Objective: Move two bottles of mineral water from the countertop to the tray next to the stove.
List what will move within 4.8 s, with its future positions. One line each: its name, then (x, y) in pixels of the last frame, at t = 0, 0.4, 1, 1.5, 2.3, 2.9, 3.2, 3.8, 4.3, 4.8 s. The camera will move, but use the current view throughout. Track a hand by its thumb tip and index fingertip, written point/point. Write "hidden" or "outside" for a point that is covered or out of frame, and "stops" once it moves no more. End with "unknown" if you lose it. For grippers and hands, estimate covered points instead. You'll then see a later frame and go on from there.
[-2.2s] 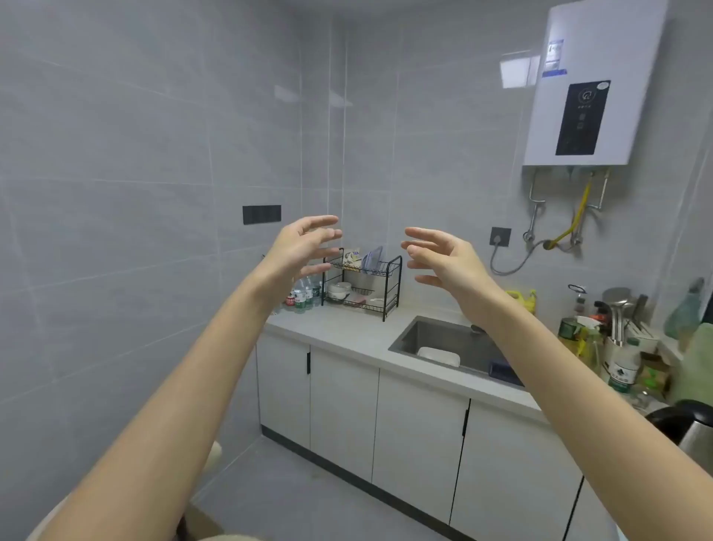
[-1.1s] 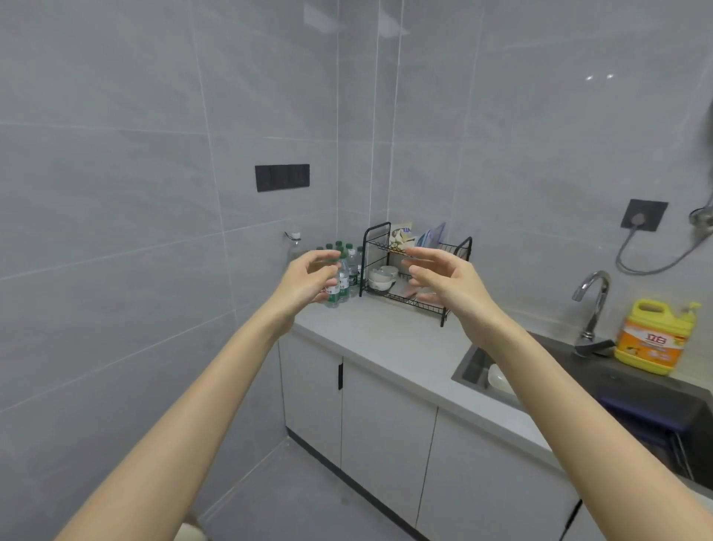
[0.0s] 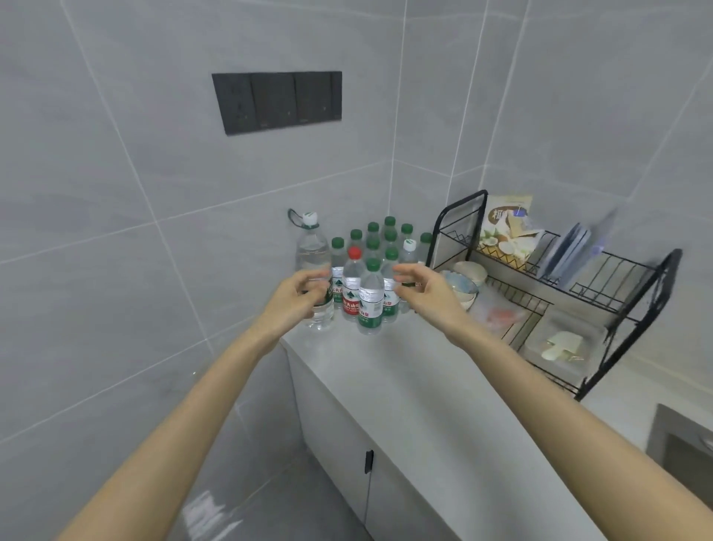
red-capped water bottle: (353, 284) (353, 284) (353, 284) (360, 293) (381, 315) (409, 328) (409, 334) (415, 338) (429, 353) (468, 378)
green-capped water bottle: (371, 296) (371, 296) (385, 303) (440, 320) (439, 322) (440, 322) (447, 335) (446, 337) (464, 357) (502, 398)
left hand: (322, 288)/(331, 273) (325, 282)/(333, 273) (353, 291)/(363, 282) (365, 259)/(361, 236) (389, 278)/(389, 270) (415, 306)/(414, 288) (407, 334)/(407, 303) (419, 334)/(416, 310) (438, 346)/(428, 322) (454, 383)/(459, 346)
right hand: (395, 285)/(391, 268) (369, 271)/(374, 251) (389, 275)/(394, 261) (441, 289)/(450, 276) (439, 294)/(445, 281) (437, 309)/(450, 279) (425, 336)/(450, 320) (427, 335)/(451, 321) (447, 354)/(471, 337) (466, 390)/(510, 382)

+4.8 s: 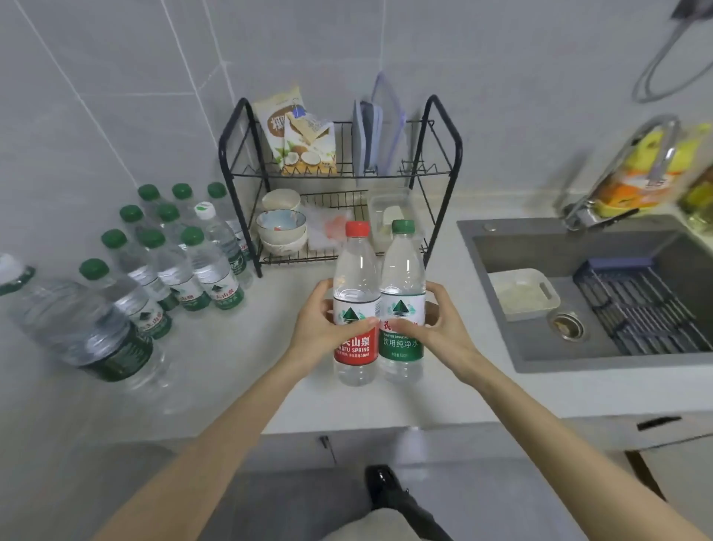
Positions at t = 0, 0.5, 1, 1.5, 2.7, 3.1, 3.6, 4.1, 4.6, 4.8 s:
red-capped water bottle: (356, 303) (541, 342) outside outside hidden hidden hidden hidden hidden hidden
green-capped water bottle: (402, 301) (597, 366) outside hidden hidden hidden hidden hidden hidden hidden
left hand: (373, 327)/(349, 289) (564, 380)/(530, 311) outside outside unknown
right hand: (389, 325)/(410, 287) (574, 384)/(615, 354) outside unknown

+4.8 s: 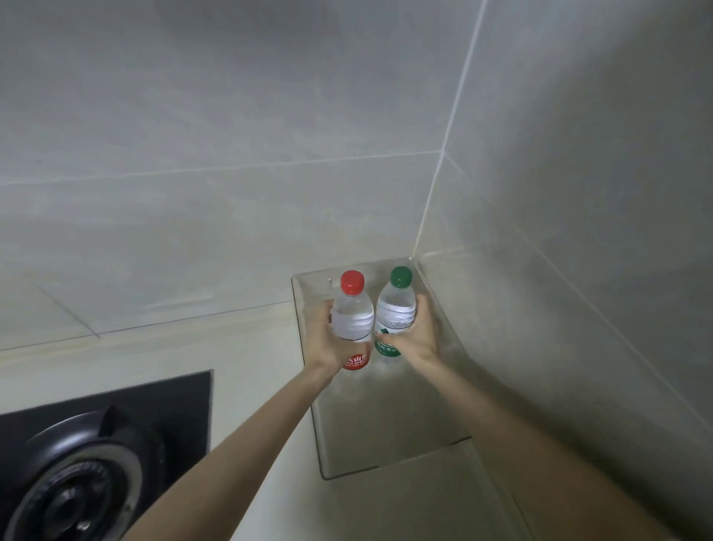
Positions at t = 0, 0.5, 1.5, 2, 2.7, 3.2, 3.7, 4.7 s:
red-capped water bottle: (353, 320) (363, 336) (360, 340) (360, 340) (359, 324) (363, 295) (360, 303) hidden
green-capped water bottle: (394, 312) (394, 317) (397, 289) (394, 287) (392, 297) (392, 297) (392, 297) hidden
left hand: (375, 339)/(347, 310) (383, 358)/(359, 325) (319, 365)/(296, 313) (316, 365)/(295, 313) (317, 366)/(296, 313) (319, 365)/(298, 314) (295, 336)/(276, 297) unknown
right hand: (376, 341)/(402, 308) (373, 340)/(393, 314) (392, 273)/(406, 254) (393, 273)/(410, 243) (353, 304)/(353, 289) (359, 280)/(356, 254) (363, 274)/(358, 242) unknown

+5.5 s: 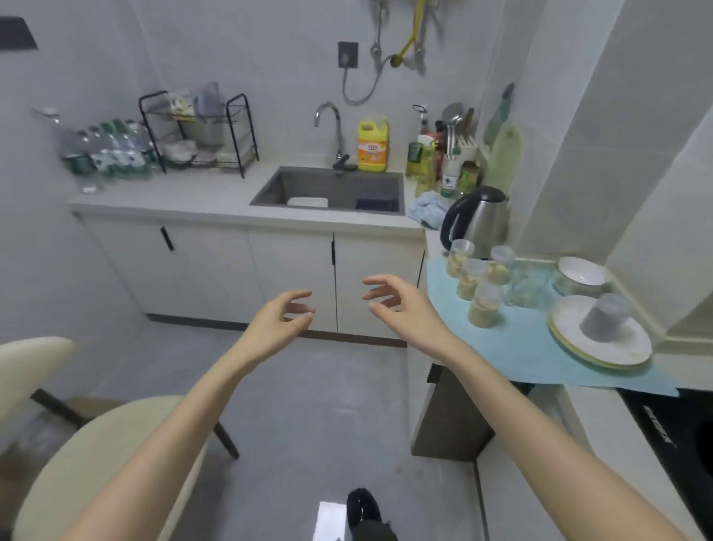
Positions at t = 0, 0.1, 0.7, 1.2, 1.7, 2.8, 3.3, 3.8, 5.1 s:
green-capped water bottle: hidden hidden (135, 150) (135, 150) (135, 150) (133, 151) (140, 152) (168, 154) (183, 161)
green-capped water bottle: hidden hidden (121, 149) (121, 149) (121, 149) (119, 145) (124, 149) (150, 156) (168, 164)
left hand: (309, 313)/(312, 292) (290, 295)/(292, 277) (195, 215)/(193, 207) (144, 171)/(143, 165) (119, 148)/(117, 143) (116, 135)/(111, 128) (120, 135)/(118, 133) (145, 140)/(146, 138) (165, 161)/(163, 157)
right hand: (371, 302)/(362, 281) (345, 281)/(336, 264) (240, 203)/(230, 195) (183, 166)/(175, 158) (152, 146)/(147, 137) (123, 135)/(121, 129) (132, 136)/(129, 129) (160, 138)/(158, 131) (167, 154)/(180, 146)

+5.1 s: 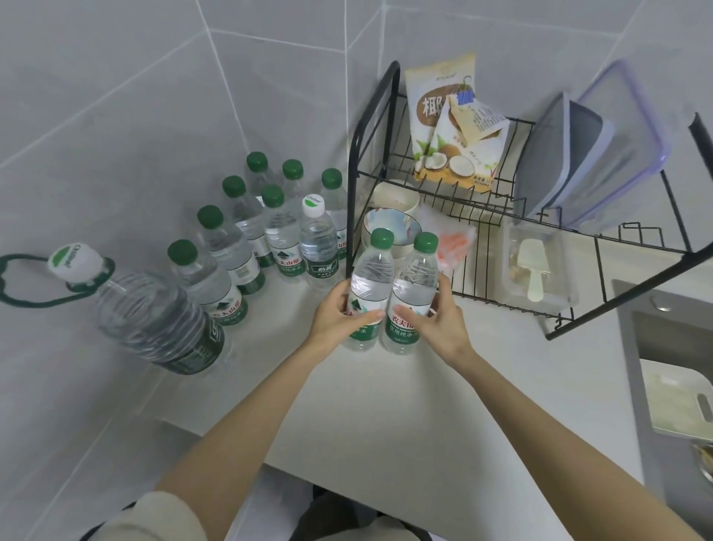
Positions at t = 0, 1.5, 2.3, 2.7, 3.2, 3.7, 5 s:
green-capped water bottle: (411, 294) (633, 461) outside hidden hidden hidden hidden
green-capped water bottle: (369, 290) (538, 404) outside hidden hidden hidden hidden
left hand: (382, 318)/(365, 284) (555, 482)/(549, 378) outside unknown
right hand: (395, 309)/(420, 271) (612, 497)/(683, 440) unknown

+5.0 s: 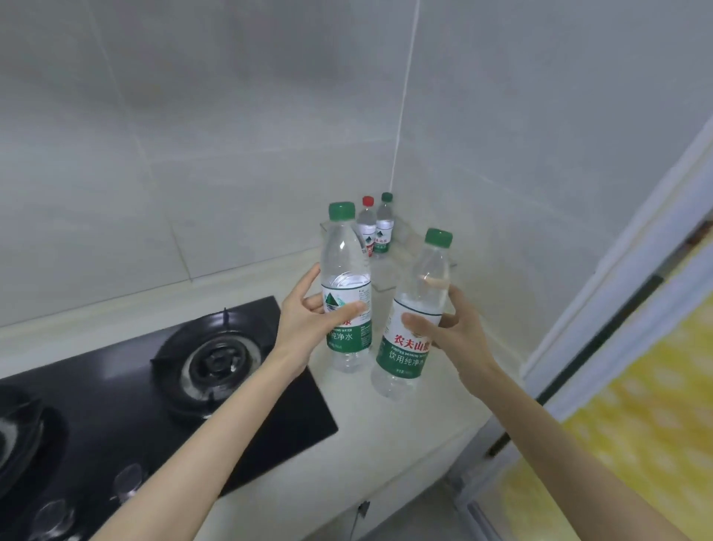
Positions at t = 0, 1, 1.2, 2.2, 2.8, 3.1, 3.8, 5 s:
green-capped water bottle: (412, 316) (389, 238) (382, 246) (391, 238) (399, 228) stops
green-capped water bottle: (346, 288) (362, 219) (363, 217) (370, 224) (368, 224) (368, 225) (381, 219) (380, 236)
left hand: (362, 309)/(323, 266) (376, 233)/(351, 209) (377, 234)/(353, 208) (384, 243)/(361, 210) (383, 245)/(360, 211) (383, 246)/(357, 214) (383, 252)/(371, 218) (369, 278)/(347, 255)
right hand: (404, 321)/(422, 286) (379, 251)/(385, 227) (374, 261)/(378, 236) (384, 224)/(387, 219) (394, 218)/(397, 211) (399, 215)/(393, 204) (384, 190)/(383, 180) (375, 222)/(373, 212)

